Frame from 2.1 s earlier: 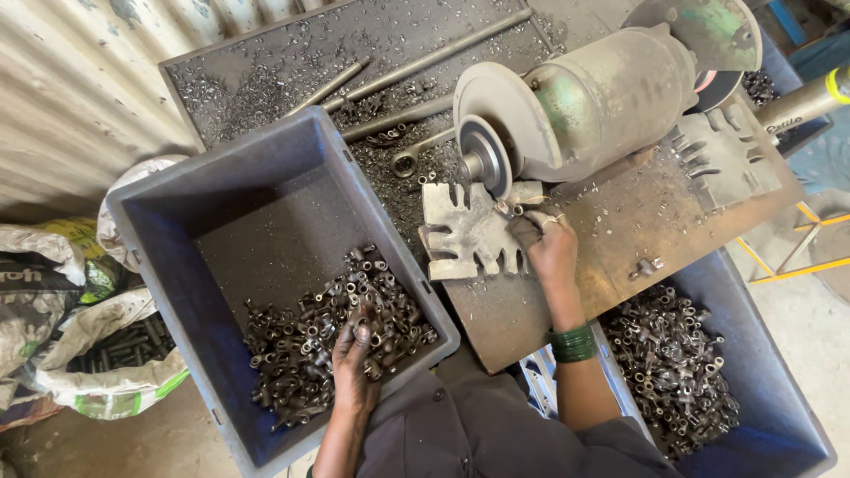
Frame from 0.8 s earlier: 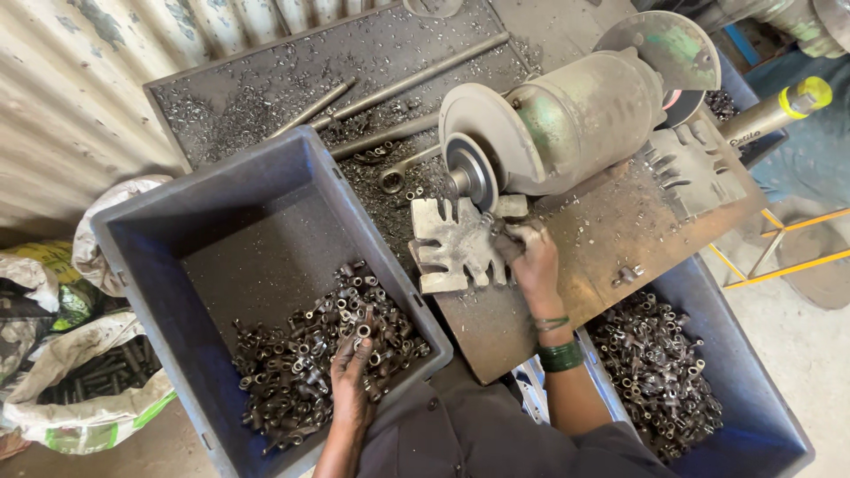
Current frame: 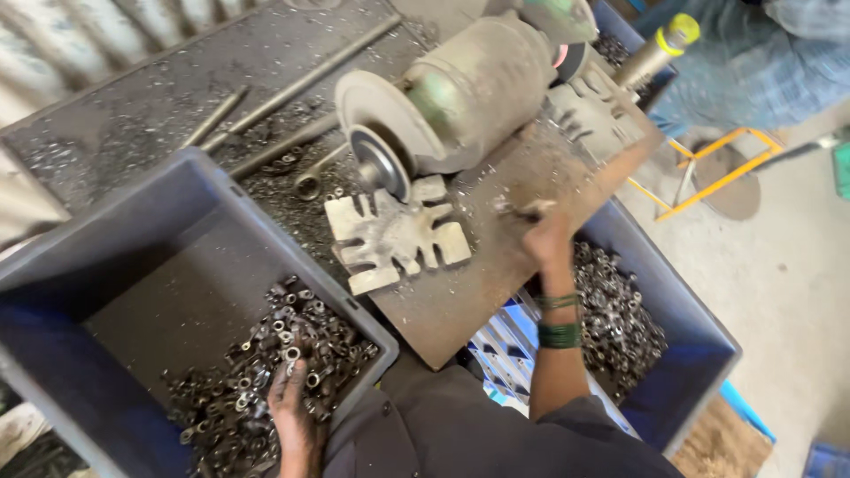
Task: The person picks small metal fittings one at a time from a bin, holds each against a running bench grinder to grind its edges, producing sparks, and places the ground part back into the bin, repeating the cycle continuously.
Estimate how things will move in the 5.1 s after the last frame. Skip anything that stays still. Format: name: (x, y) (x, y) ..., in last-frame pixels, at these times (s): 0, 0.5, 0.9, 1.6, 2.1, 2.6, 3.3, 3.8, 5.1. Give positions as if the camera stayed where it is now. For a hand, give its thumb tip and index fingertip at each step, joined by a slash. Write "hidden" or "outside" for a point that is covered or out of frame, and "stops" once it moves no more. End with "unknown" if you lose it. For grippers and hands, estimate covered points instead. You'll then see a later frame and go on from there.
small metal eyelet fitting: (506, 207) (609, 275) hidden hidden hidden hidden hidden hidden hidden
small metal eyelet fitting: (292, 355) (292, 354) (332, 345) (436, 211) (421, 204) (418, 202) hidden hidden (410, 237)
handful of dark metal fittings: (305, 372) (305, 375) (323, 364) (316, 373) (314, 372) (323, 378) (285, 382) hidden hidden
left hand: (300, 362)/(306, 346) (298, 362)/(307, 349) (340, 354)/(336, 340) (287, 361)/(291, 333) (288, 366)/(296, 338) (299, 362)/(302, 339) (294, 363)/(288, 344) outside (332, 403)/(289, 367)
right hand: (509, 216)/(519, 213) (606, 271)/(621, 264) (376, 346)/(348, 306) (440, 226)/(445, 214) (427, 213)/(436, 198) (426, 211)/(435, 198) (503, 225)/(509, 213) (417, 275)/(403, 265) (415, 245)/(424, 235)

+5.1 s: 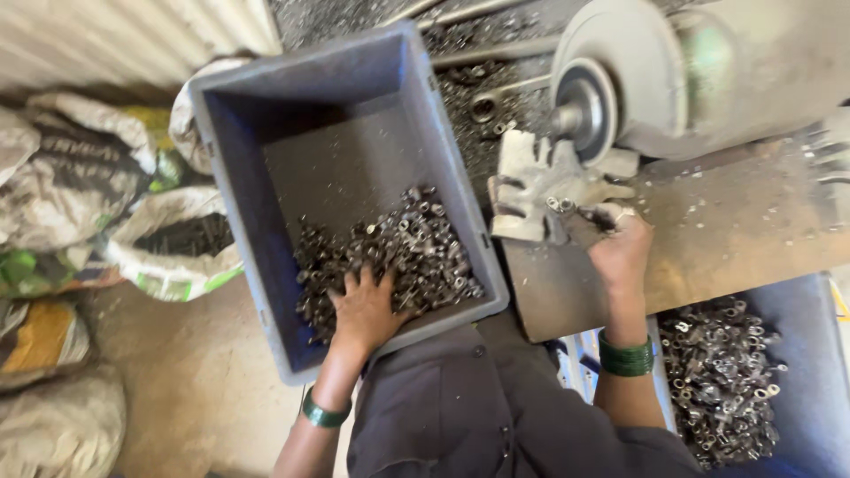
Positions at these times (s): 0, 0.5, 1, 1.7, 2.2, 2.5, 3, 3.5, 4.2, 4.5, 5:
small metal eyelet fitting: (563, 206) (588, 187) (583, 176) (598, 189) (581, 176) (586, 182) (802, 334) hidden hidden hidden hidden
small metal eyelet fitting: hidden hidden hidden hidden hidden hidden hidden hidden hidden (407, 278) (580, 210)
handful of dark metal fittings: hidden hidden hidden (381, 291) (399, 297) (415, 288) (438, 284) (410, 296) (403, 299) (411, 308) (409, 280)
left hand: (411, 315)/(390, 266) (406, 315)/(394, 266) (399, 319)/(398, 273) (390, 298)/(390, 273) (399, 279)/(408, 266) (414, 282)/(413, 264) (429, 272)/(445, 257) (397, 275)/(411, 261) (388, 276)/(403, 274) (412, 278)/(419, 271) (390, 256)/(404, 254)
right hand: (565, 216)/(578, 210) (587, 205)/(599, 192) (585, 188)/(602, 177) (590, 203)/(607, 202) (584, 187)/(599, 180) (585, 196)/(601, 191) (758, 289)/(755, 267) (753, 293)/(715, 264) (582, 285)/(569, 274) (428, 296)/(432, 267) (561, 217)/(588, 202)

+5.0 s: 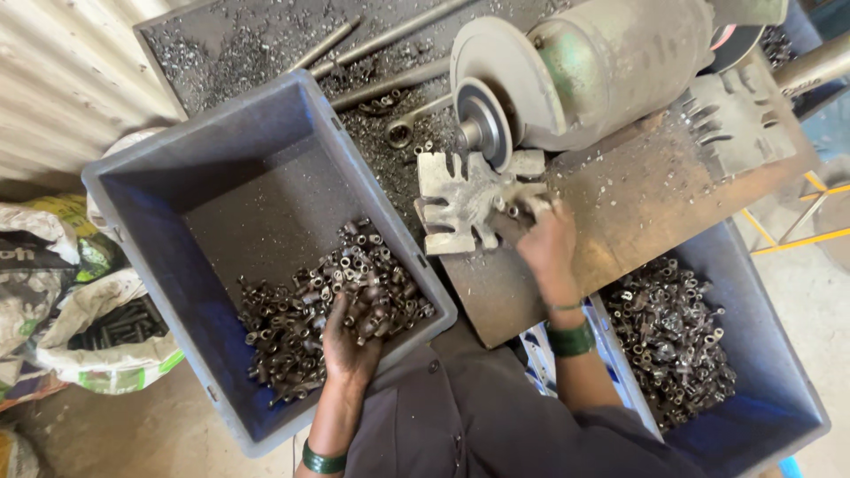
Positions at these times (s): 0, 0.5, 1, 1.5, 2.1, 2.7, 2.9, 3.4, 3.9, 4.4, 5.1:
small metal eyelet fitting: (509, 208) (511, 179) (515, 175) (511, 176) (512, 174) (528, 178) (521, 183) (541, 184) hidden hidden hidden
handful of dark metal fittings: (365, 312) (361, 309) (371, 313) (372, 311) (374, 310) (373, 305) (373, 305) (373, 300) (353, 311) (349, 319) (344, 323)
left hand: (340, 294)/(354, 288) (330, 294)/(350, 298) (349, 300)/(364, 294) (358, 294)/(369, 280) (346, 290)/(372, 280) (337, 291)/(364, 293) (340, 288)/(370, 278) (345, 290)/(367, 274) (314, 311)/(342, 309) (311, 310)/(342, 317) (306, 314)/(337, 320)
right hand: (493, 219)/(514, 199) (512, 196)/(523, 184) (516, 184)/(529, 175) (514, 192)/(526, 184) (519, 189)/(532, 178) (534, 200)/(539, 196) (530, 201)/(537, 194) (562, 191)/(571, 180) (472, 261)/(450, 226) (365, 261)/(344, 230) (361, 271)/(333, 247)

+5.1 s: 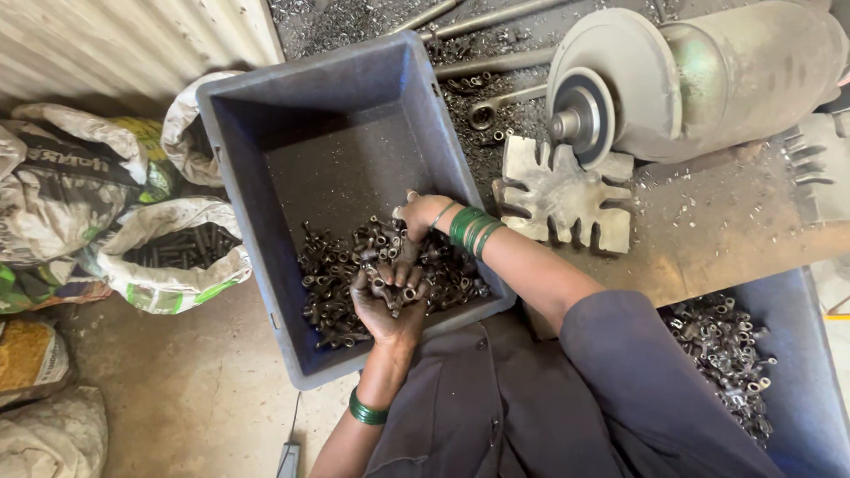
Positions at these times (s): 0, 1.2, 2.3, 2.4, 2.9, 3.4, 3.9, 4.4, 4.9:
small metal eyelet fitting: hidden hidden (381, 287) (380, 288) (590, 203) (579, 195) (593, 192) (584, 177) (585, 185)
left hand: (360, 273)/(387, 285) (358, 270)/(385, 281) (369, 265)/(392, 248) (367, 267)/(391, 251) (366, 265)/(392, 250) (355, 266)/(377, 245) stops
right hand: (412, 245)/(388, 217) (406, 243)/(389, 232) (422, 300)/(393, 291) (409, 309)/(395, 290) (555, 210)/(589, 213) (585, 218)/(597, 205) (581, 206)/(595, 192) (589, 189)/(600, 176) (586, 200)/(600, 195)

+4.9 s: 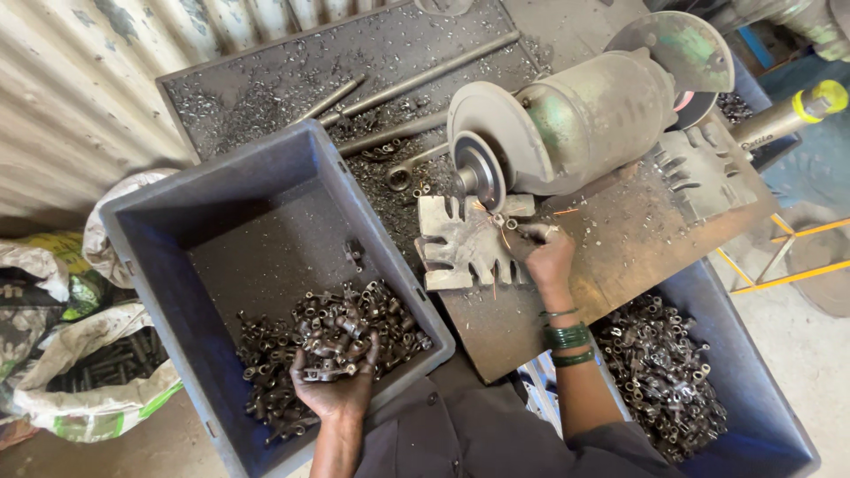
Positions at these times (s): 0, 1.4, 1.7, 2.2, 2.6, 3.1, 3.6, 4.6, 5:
small metal eyelet fitting: (505, 222) (336, 271) stops
small metal eyelet fitting: hidden hidden hidden hidden (332, 356) (366, 307) (514, 236) (505, 240) (502, 249)
left hand: (298, 351)/(320, 321) outside outside outside outside outside outside outside outside
right hand: (510, 235)/(521, 228) (369, 317)/(359, 310) (347, 337)/(330, 330) (337, 376)/(338, 358) (336, 374)/(332, 353) (377, 295)/(373, 293) (515, 251)/(517, 229) (503, 254)/(512, 241) (505, 262)/(513, 248)

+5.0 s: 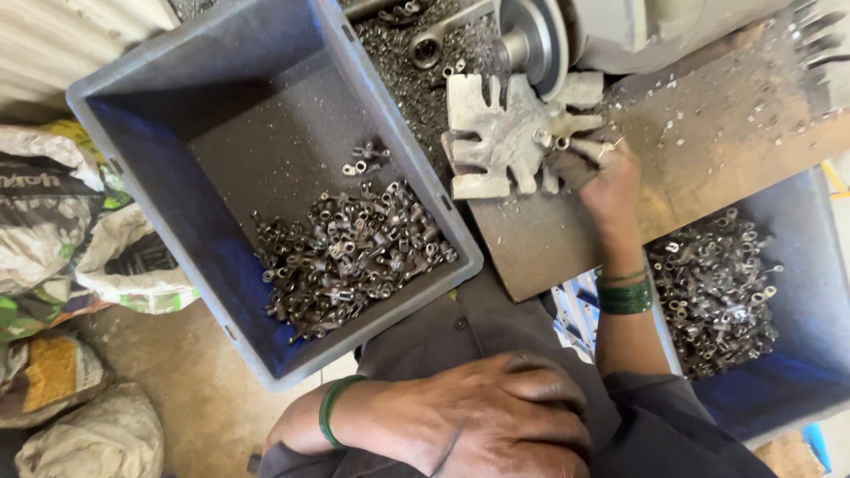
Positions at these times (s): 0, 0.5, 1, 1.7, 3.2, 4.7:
small metal eyelet fitting: (552, 141) (561, 140) (566, 132) (577, 121) (556, 102) hidden
left hand: outside/(561, 470) (459, 358)/(464, 331) outside outside (384, 421)/(419, 415) outside
right hand: (554, 157)/(566, 140) (566, 159)/(577, 139) (572, 149)/(583, 133) (583, 140)/(592, 126) (562, 115)/(578, 101) (450, 234)/(441, 226)

